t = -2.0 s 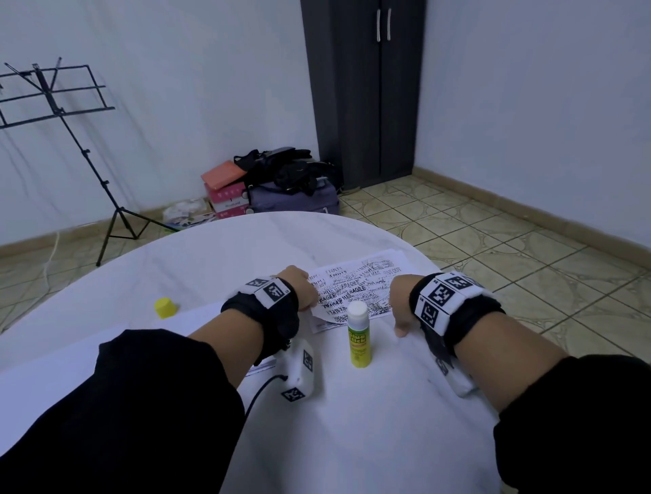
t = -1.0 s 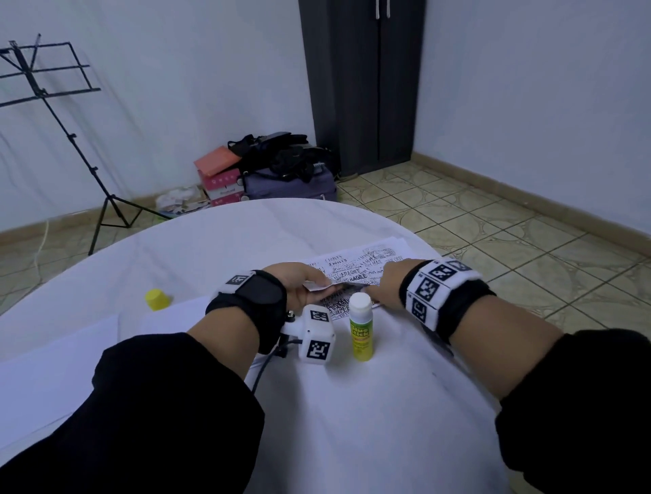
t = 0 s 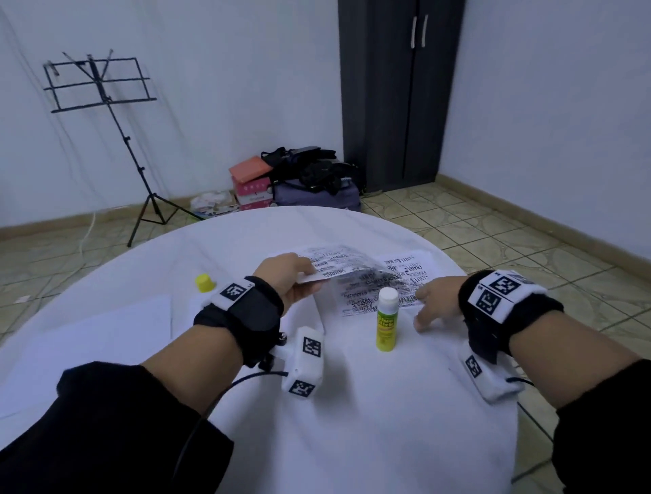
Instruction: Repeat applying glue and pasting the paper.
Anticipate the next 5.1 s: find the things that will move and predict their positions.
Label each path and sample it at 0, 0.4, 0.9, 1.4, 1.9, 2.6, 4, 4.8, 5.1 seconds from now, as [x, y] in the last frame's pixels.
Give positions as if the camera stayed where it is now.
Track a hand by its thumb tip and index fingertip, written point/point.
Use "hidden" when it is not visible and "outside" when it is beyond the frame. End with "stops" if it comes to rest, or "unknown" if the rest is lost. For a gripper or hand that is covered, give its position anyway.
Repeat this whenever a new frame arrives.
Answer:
yellow glue stick: [387, 320] [385, 322] [314, 322] [201, 361] [279, 343] [182, 391] [330, 341] [338, 384] [347, 323]
printed paper sheet: [344, 264] [297, 369] [299, 406] stops
left hand: [314, 272]/[313, 264] [243, 406]/[243, 352] outside/[230, 436] outside/[231, 448] [199, 479]/[230, 448] outside/[199, 383] outside/[276, 402] outside/[272, 397] [207, 485]/[271, 397]
right hand: [413, 323]/[423, 309] [382, 368]/[382, 339] [316, 336]/[321, 334] [193, 382]/[205, 362] [276, 359]/[285, 347] [178, 404]/[197, 397] [323, 351]/[335, 346] [347, 395]/[346, 368] [346, 312]/[367, 333]

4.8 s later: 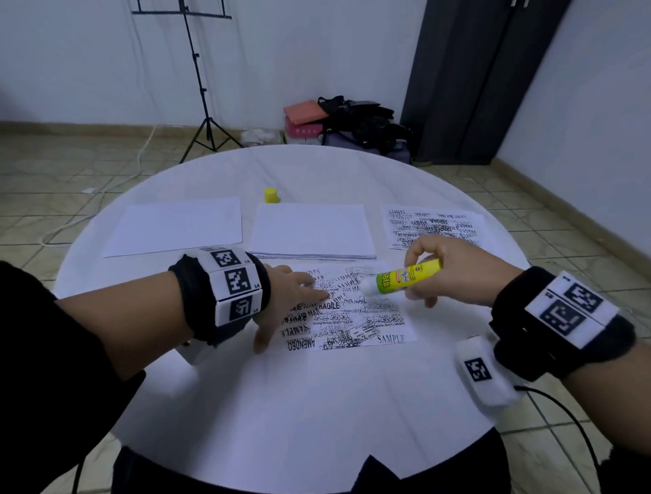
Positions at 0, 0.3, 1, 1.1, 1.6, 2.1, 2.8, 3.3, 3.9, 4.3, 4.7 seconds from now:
yellow glue stick: [403, 278] [410, 242] stops
blank white paper sheet: [178, 226] [178, 226] [178, 226] [178, 226] [178, 226] [178, 226] [176, 220] [161, 220] [163, 208] [161, 204] [163, 202]
left hand: [258, 354]/[328, 291] [273, 335]/[326, 292] [298, 315]/[328, 291] [300, 316]/[328, 291] [211, 262]/[204, 234] [150, 256]/[130, 246] [157, 248]/[137, 217] [133, 227]/[118, 235] [135, 204]/[135, 211] [145, 210]/[143, 215] [138, 218]/[134, 215]
right hand: [402, 294]/[406, 273] [409, 236]/[421, 260] [405, 261]/[413, 235] [407, 266]/[415, 245] [282, 274]/[311, 271] [199, 243]/[208, 244] [196, 243]/[203, 242] [195, 246]/[204, 243] [195, 242]/[199, 239] [177, 247]/[196, 238] [205, 212]/[209, 203]

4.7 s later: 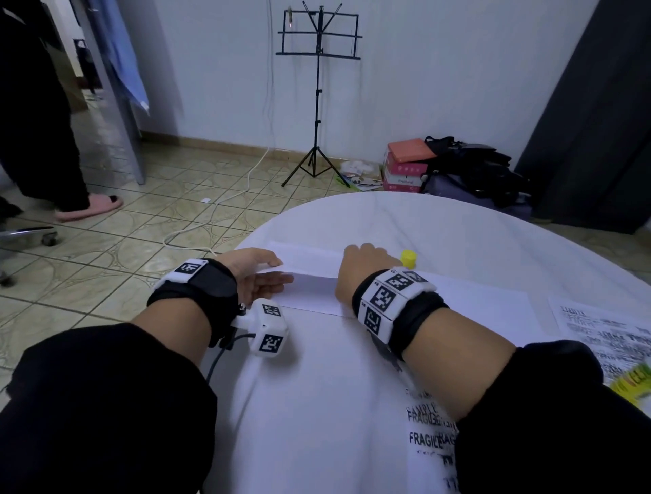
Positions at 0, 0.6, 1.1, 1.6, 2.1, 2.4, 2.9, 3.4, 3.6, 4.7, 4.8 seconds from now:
blank white paper sheet: [310, 261] [336, 249] [483, 353] [532, 453] [527, 456] [528, 457] stops
left hand: [277, 268]/[275, 265] [288, 271]/[280, 270] [404, 367]/[393, 279] [431, 465]/[438, 447] [432, 476]/[436, 454] [434, 482]/[438, 460] [435, 488]/[443, 465] [430, 489]/[439, 462] [430, 489]/[438, 463] [424, 488]/[431, 460] [425, 490]/[418, 458]
right hand: [348, 277]/[351, 264] [403, 283]/[413, 279] [582, 421]/[587, 342] outside outside outside outside outside outside outside/[592, 439] outside/[591, 449]

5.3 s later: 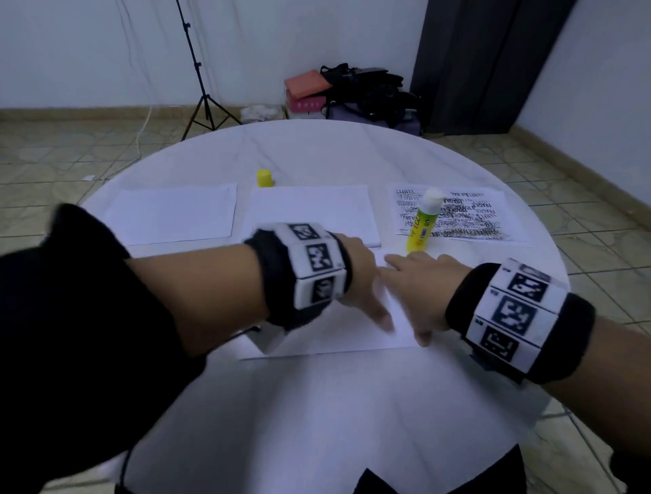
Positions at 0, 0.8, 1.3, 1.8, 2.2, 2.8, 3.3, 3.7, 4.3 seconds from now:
blank white paper sheet: [341, 321] [341, 321] [341, 321] [341, 321] [341, 321] [341, 321] [327, 303] [307, 270] [306, 206]
left hand: [396, 324]/[365, 273] [260, 364]/[267, 270] [256, 364]/[272, 273] [257, 363]/[271, 271] [254, 363]/[270, 246] [262, 334]/[274, 225] [252, 308]/[269, 270] [239, 279]/[260, 221] [265, 217]/[255, 190]
right hand: [422, 341]/[385, 286] [421, 340]/[359, 276] [276, 360]/[263, 298] [400, 345]/[366, 256] [414, 347]/[375, 257] [415, 345]/[370, 257] [413, 344]/[383, 284] [362, 290]/[383, 292] [339, 234]/[361, 219]

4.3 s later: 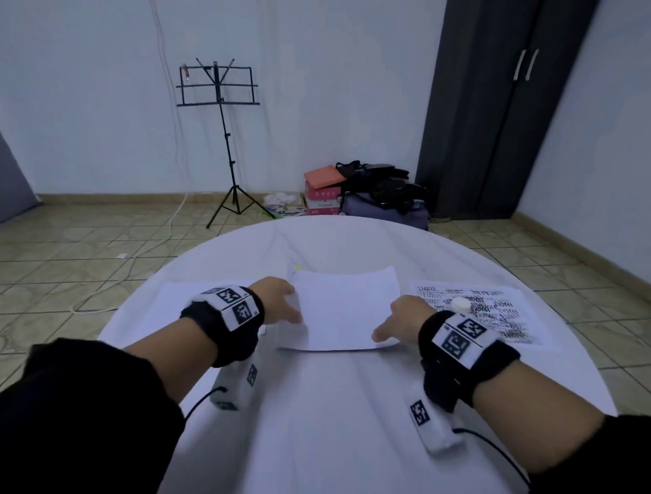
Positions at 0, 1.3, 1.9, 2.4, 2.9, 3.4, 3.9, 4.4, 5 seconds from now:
blank white paper sheet: [341, 310] [303, 289] stops
left hand: [301, 317]/[290, 288] [430, 326]/[414, 299] [430, 307]/[418, 261] [429, 307]/[416, 270] [433, 308]/[429, 259] [429, 307]/[420, 268] [428, 301]/[422, 275] [424, 285]/[441, 292] [432, 301]/[444, 301]
right hand: [372, 337]/[390, 320] [507, 371]/[506, 370] [506, 341]/[494, 330] [503, 341]/[494, 335] [502, 341]/[498, 334] [503, 337]/[501, 337] [504, 335]/[495, 329] [498, 339]/[490, 327] [495, 337]/[489, 329]

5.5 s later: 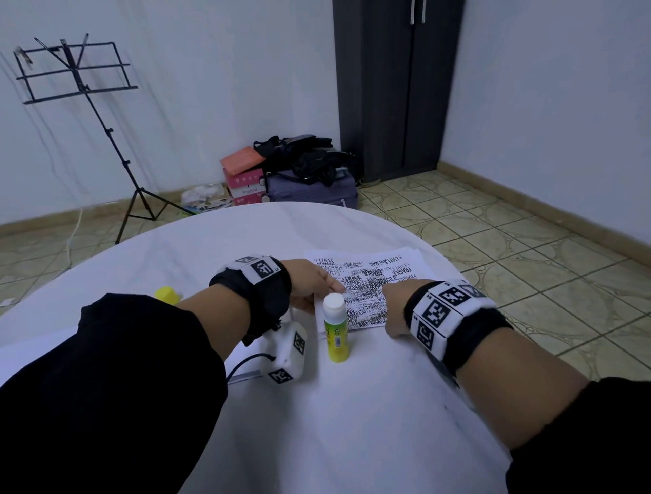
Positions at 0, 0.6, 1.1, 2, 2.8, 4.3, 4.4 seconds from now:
right hand: [397, 325]/[395, 312] [397, 317]/[393, 307] [396, 318]/[393, 311] [386, 314]/[390, 302] [397, 315]/[390, 294] [411, 267]/[450, 259] [412, 269]/[453, 252]

